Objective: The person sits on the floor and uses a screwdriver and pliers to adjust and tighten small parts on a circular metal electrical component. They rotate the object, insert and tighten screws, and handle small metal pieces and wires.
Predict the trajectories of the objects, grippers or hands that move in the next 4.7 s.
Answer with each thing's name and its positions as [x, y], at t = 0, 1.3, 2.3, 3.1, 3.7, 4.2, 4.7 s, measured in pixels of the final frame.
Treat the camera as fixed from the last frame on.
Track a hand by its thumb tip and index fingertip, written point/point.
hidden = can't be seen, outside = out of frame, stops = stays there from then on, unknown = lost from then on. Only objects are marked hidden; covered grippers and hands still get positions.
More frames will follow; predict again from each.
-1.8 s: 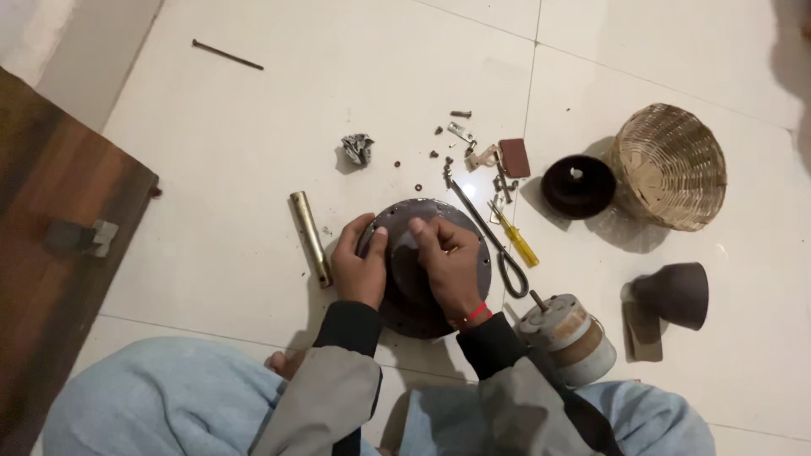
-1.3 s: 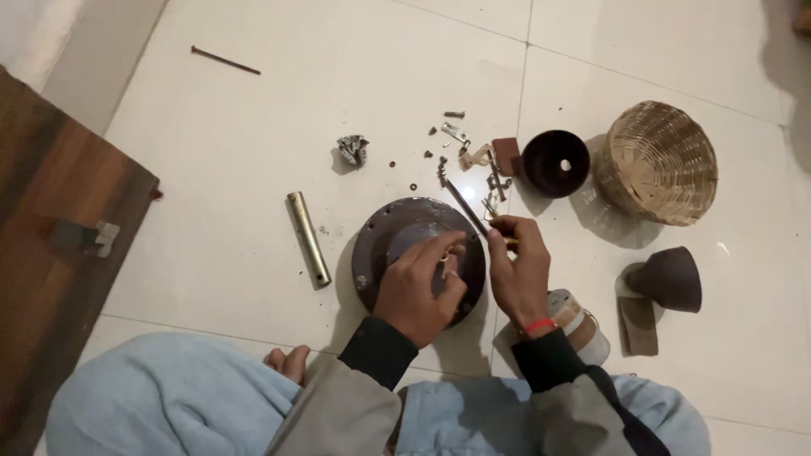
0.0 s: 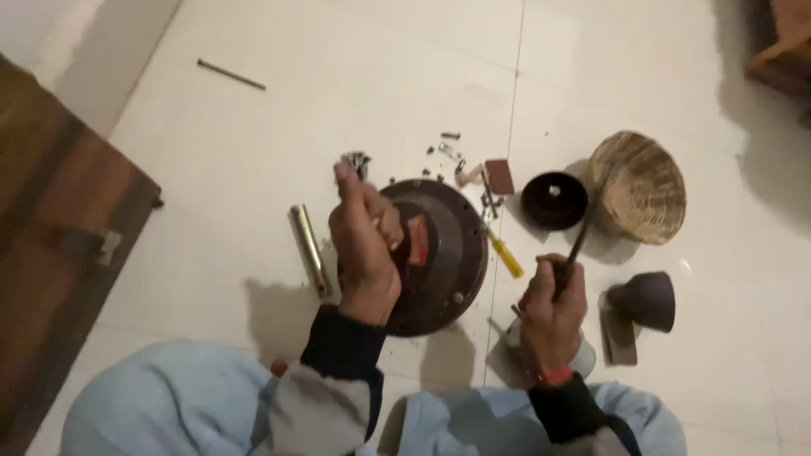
round dark brown fan motor housing: [416, 257] [419, 268] [445, 279] [430, 278] [461, 268] [463, 313] [474, 299]
dark metal rod with loop handle: [577, 247] hidden hidden [426, 202] stops
left hand: [336, 170]/[361, 226] [338, 182]/[374, 235] [378, 175]/[401, 237] [327, 184]/[369, 230] [350, 175]/[383, 232] [354, 195]/[388, 243] [397, 169]/[412, 243]
right hand: [525, 271]/[521, 261] [477, 248]/[450, 239] [517, 205]/[471, 208] [513, 287]/[524, 249] [506, 220]/[460, 210] [523, 294]/[509, 254] [545, 274]/[488, 256]

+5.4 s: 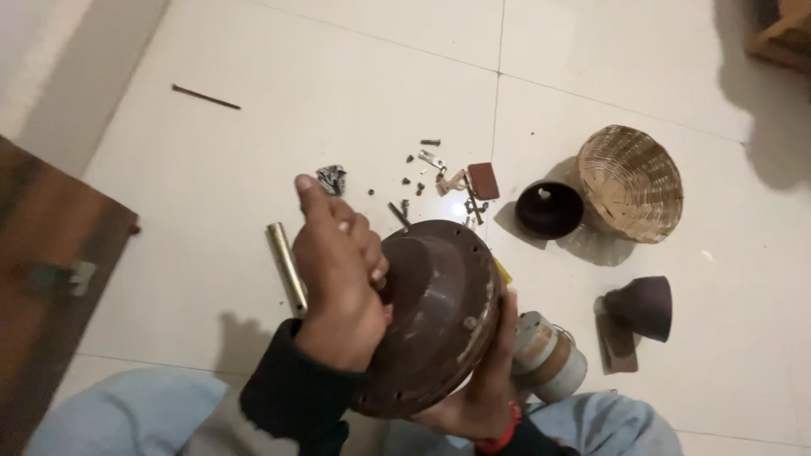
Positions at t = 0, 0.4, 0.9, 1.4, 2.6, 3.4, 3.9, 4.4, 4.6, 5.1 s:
round dark brown fan motor housing: [426, 319] [367, 307] [349, 244] [344, 235] [371, 280] [364, 324] [409, 329] [432, 317] [434, 313] [427, 295]
dark metal rod with loop handle: [399, 215] [399, 215] [491, 272] [353, 328] hidden [412, 210] stops
left hand: [294, 190]/[338, 238] [260, 176]/[293, 230] [202, 178]/[230, 215] [197, 180]/[223, 213] [266, 149]/[289, 222] [256, 178]/[295, 231] [329, 180]/[339, 258] [408, 254]/[399, 221] [366, 288]/[372, 247] [362, 245]/[349, 248]
right hand: [409, 382]/[492, 271] [435, 291]/[451, 253] [493, 289]/[480, 283] [358, 330]/[359, 321] [436, 224]/[358, 232] [447, 313]/[432, 282] [434, 310]/[425, 273] [449, 286]/[436, 249] [459, 287]/[443, 251] [495, 289]/[436, 272]

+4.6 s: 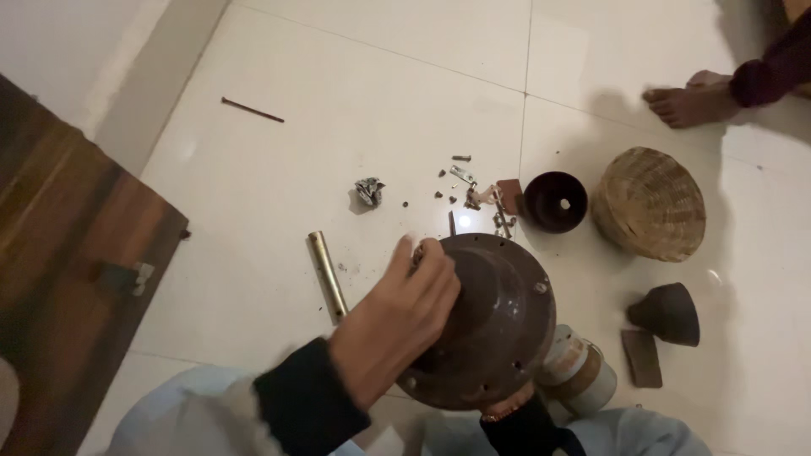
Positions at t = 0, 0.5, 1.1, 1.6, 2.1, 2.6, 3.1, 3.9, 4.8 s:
round dark brown fan motor housing: [476, 322] [467, 305] [446, 316] [423, 331] [430, 352] [439, 353] [444, 353] [452, 330] [455, 342]
left hand: [416, 296]/[423, 258] [406, 256]/[396, 259] [392, 281]/[382, 280] [377, 345]/[372, 337] [365, 352]/[356, 349] [369, 335]/[375, 322] [396, 350]/[391, 351] [426, 330]/[410, 342] [426, 339]/[416, 335]
right hand: [499, 299]/[479, 264] [530, 301]/[472, 284] [520, 306]/[467, 276] [462, 412]/[477, 239] [476, 295]/[413, 299] [484, 297]/[434, 293] [486, 299]/[433, 312] [491, 288]/[483, 256] outside/[434, 367]

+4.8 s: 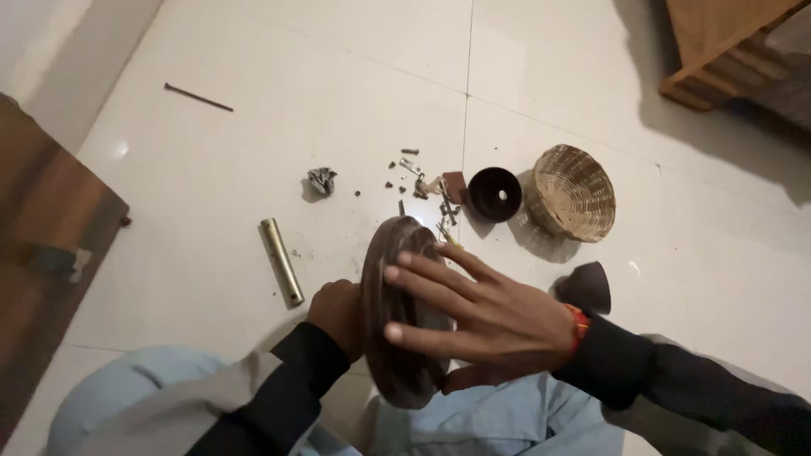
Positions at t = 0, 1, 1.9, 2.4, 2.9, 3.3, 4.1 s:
round dark brown fan motor housing: [405, 312] [372, 282] [392, 319] [394, 319] [401, 311] [427, 296] [422, 266]
left hand: [379, 317]/[369, 314] [372, 296]/[367, 284] [363, 295]/[354, 298] [366, 293]/[357, 296] [366, 290]/[362, 294] [385, 289]/[380, 291] [386, 271]/[379, 273]
right hand: [432, 425]/[386, 317] [381, 384]/[424, 230] [400, 366]/[439, 234] [407, 361]/[439, 236] [421, 333]/[438, 229] [518, 324]/[519, 234] [557, 298]/[549, 239]

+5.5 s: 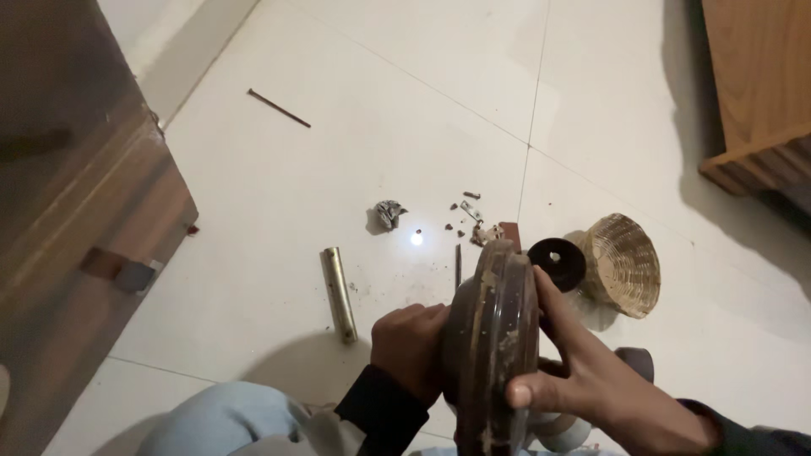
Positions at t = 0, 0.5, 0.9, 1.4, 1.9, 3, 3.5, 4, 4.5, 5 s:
round dark brown fan motor housing: [492, 352] [480, 332] [447, 344] [423, 342] [424, 347] [430, 349] [460, 329] [421, 357] [444, 345] [435, 343]
left hand: [467, 333]/[460, 321] [425, 331]/[428, 334] [401, 347]/[406, 356] [431, 351]/[428, 352] [452, 352]/[448, 331] [448, 252]/[439, 251] [426, 228]/[421, 229] [412, 215]/[409, 217] [426, 219]/[418, 221] [442, 243]/[432, 241]
right hand: [532, 372]/[538, 274] [524, 277]/[466, 272] [505, 279]/[452, 303] [491, 292]/[458, 294] [429, 348]/[432, 318] [428, 311]/[425, 341] [511, 278]/[501, 320] [463, 307]/[450, 354] [496, 311]/[478, 351] [477, 308]/[459, 348]

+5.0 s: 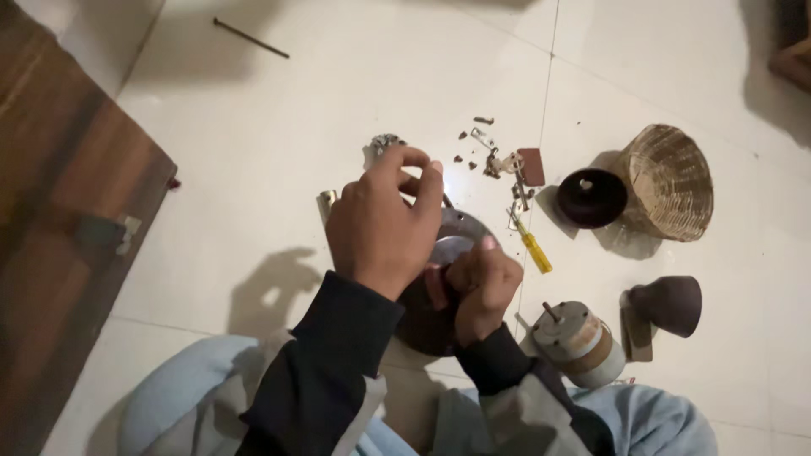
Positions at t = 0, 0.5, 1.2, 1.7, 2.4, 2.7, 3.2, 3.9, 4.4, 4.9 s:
round dark brown fan motor housing: [444, 281] [439, 293] [435, 290] [436, 290] [436, 288] [433, 283] [423, 273] [425, 268] [433, 268] [439, 270]
dark metal rod with loop handle: [447, 203] [447, 203] [447, 203] [447, 203] [447, 203] [447, 203] [447, 203] [447, 203] [447, 203] [479, 253]
left hand: [435, 164]/[426, 166] [446, 179]/[434, 176] [472, 298]/[473, 278] [463, 291]/[472, 273] [461, 286]/[471, 268] [474, 281]/[480, 257] [465, 267]/[455, 253] [461, 269]/[458, 253] [461, 264]/[461, 244] [471, 253]/[466, 245]
right hand: [488, 241]/[471, 284] [472, 249]/[455, 290] [477, 297]/[479, 281] [454, 304]/[480, 235] [450, 307]/[473, 267] [454, 302]/[481, 300] [474, 282]/[478, 283] [449, 310]/[446, 322] [486, 311]/[488, 321] [476, 302]/[489, 296]

